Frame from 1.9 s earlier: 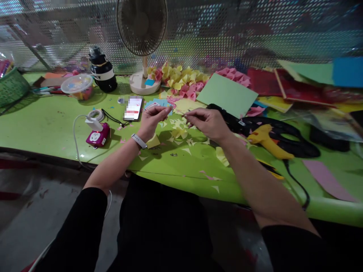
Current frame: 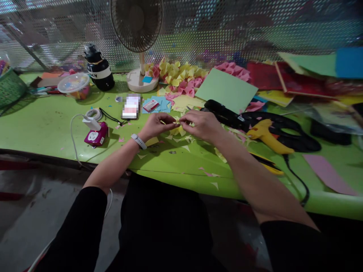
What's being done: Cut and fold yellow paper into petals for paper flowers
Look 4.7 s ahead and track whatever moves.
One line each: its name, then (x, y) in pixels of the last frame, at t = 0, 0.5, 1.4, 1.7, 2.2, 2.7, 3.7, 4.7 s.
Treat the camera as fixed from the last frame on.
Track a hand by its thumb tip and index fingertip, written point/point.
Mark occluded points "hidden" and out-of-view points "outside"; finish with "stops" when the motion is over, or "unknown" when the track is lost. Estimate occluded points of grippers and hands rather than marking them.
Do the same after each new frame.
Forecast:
yellow paper flower: (178, 130) (178, 130) (179, 130) (177, 126) (175, 123) (177, 121) (177, 116) (174, 115)
left hand: (180, 126)/(176, 123) (178, 126)/(178, 115) (177, 129)/(175, 124) (173, 128)/(174, 126) (169, 123)/(171, 123) (174, 122)/(173, 119) (177, 120)/(172, 117) (176, 117)/(169, 115)
right hand: (181, 123)/(176, 123) (181, 122)/(177, 122) (194, 117)/(191, 119) (194, 125)/(194, 128) (196, 128)/(195, 131) (184, 121)/(187, 124) (179, 115)/(183, 119) (258, 141)/(267, 139)

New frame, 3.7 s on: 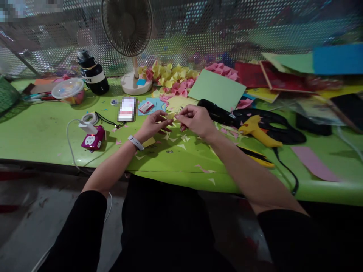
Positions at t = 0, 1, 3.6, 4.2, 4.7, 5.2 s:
yellow hot glue gun: (256, 129) (253, 126) (197, 126) stops
right hand: (174, 116)/(177, 120) (249, 137)/(257, 134) (185, 130)/(196, 135) (186, 129)/(198, 136) (186, 130)/(197, 137) (189, 132)/(198, 137)

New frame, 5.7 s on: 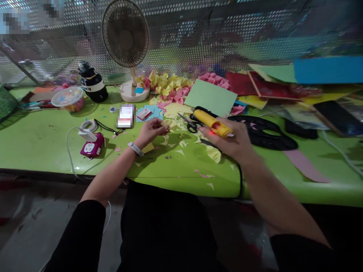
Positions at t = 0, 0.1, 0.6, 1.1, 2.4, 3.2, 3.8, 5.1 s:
yellow paper flower: (167, 123) (167, 124) (166, 123) (166, 123) (173, 122) (175, 124) stops
yellow hot glue gun: (216, 125) (229, 123) (255, 134) (256, 137) stops
left hand: (170, 128)/(163, 127) (170, 126)/(162, 126) (168, 125)/(162, 126) (168, 124)/(162, 125) (175, 133)/(165, 125) (175, 131)/(165, 125) (176, 133)/(167, 127) (176, 133)/(170, 133)
right hand: (201, 131)/(214, 135) (214, 130)/(232, 131) (252, 144)/(259, 138) (186, 134)/(181, 133) (179, 133)/(180, 134) (180, 132)/(180, 133) (179, 133)/(181, 134) (182, 128)/(183, 131)

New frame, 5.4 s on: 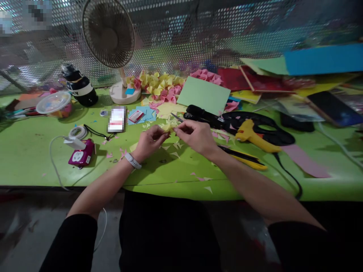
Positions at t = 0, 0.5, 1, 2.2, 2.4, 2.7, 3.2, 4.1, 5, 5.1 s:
yellow paper flower: (168, 128) (168, 128) (169, 128) (169, 130) (169, 130) (170, 126) (170, 127) (169, 127) (170, 82) (166, 85)
left hand: (170, 136)/(163, 137) (169, 137)/(164, 137) (168, 138)/(165, 138) (168, 139)/(166, 138) (167, 138)/(166, 136) (163, 134)/(163, 131) (161, 134)/(160, 124) (165, 133)/(162, 137) (167, 138)/(164, 145) (166, 136)/(162, 144)
right hand: (175, 130)/(176, 133) (175, 130)/(176, 134) (174, 132)/(178, 134) (173, 132)/(179, 127) (173, 133)/(178, 129) (181, 123)/(181, 123) (174, 129)/(174, 126) (175, 130)/(175, 133) (169, 79)/(170, 86) (164, 94)/(166, 97)

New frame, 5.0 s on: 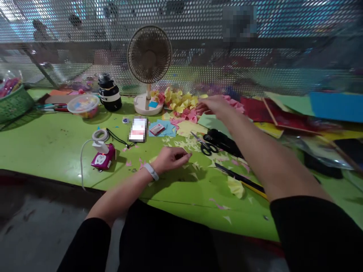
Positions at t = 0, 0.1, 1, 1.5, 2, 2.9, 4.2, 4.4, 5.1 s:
yellow paper square: hidden hidden hidden hidden hidden (184, 127) (189, 150) stops
left hand: (192, 157)/(186, 163) (192, 155)/(184, 162) (166, 126)/(167, 133) (169, 128)/(169, 135) (172, 131)/(171, 138) (173, 131)/(171, 139) (195, 158)/(195, 154) stops
right hand: (198, 99)/(197, 105) (190, 112)/(191, 115) (186, 129)/(185, 123) (186, 120)/(186, 120) (205, 97)/(203, 92) (188, 128)/(188, 130) (197, 155)/(199, 153) (197, 155)/(199, 154) (197, 153)/(201, 149)

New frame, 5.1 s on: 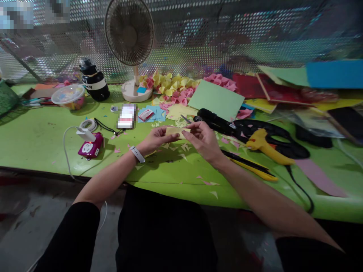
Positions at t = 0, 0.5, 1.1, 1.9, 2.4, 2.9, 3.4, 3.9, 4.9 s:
left hand: (180, 136)/(181, 134) (179, 136)/(181, 134) (179, 137)/(176, 137) (178, 137)/(172, 140) (178, 137)/(171, 139) (177, 144)/(173, 144) (174, 126)/(172, 132) (175, 134)/(170, 138) (180, 136)/(176, 139)
right hand: (181, 133)/(186, 129) (183, 131)/(187, 133) (182, 131)/(189, 135) (177, 140)/(179, 142) (179, 141)/(184, 145) (178, 143)/(182, 148) (178, 138)/(179, 141) (184, 141)/(176, 140) (182, 137)/(184, 138)

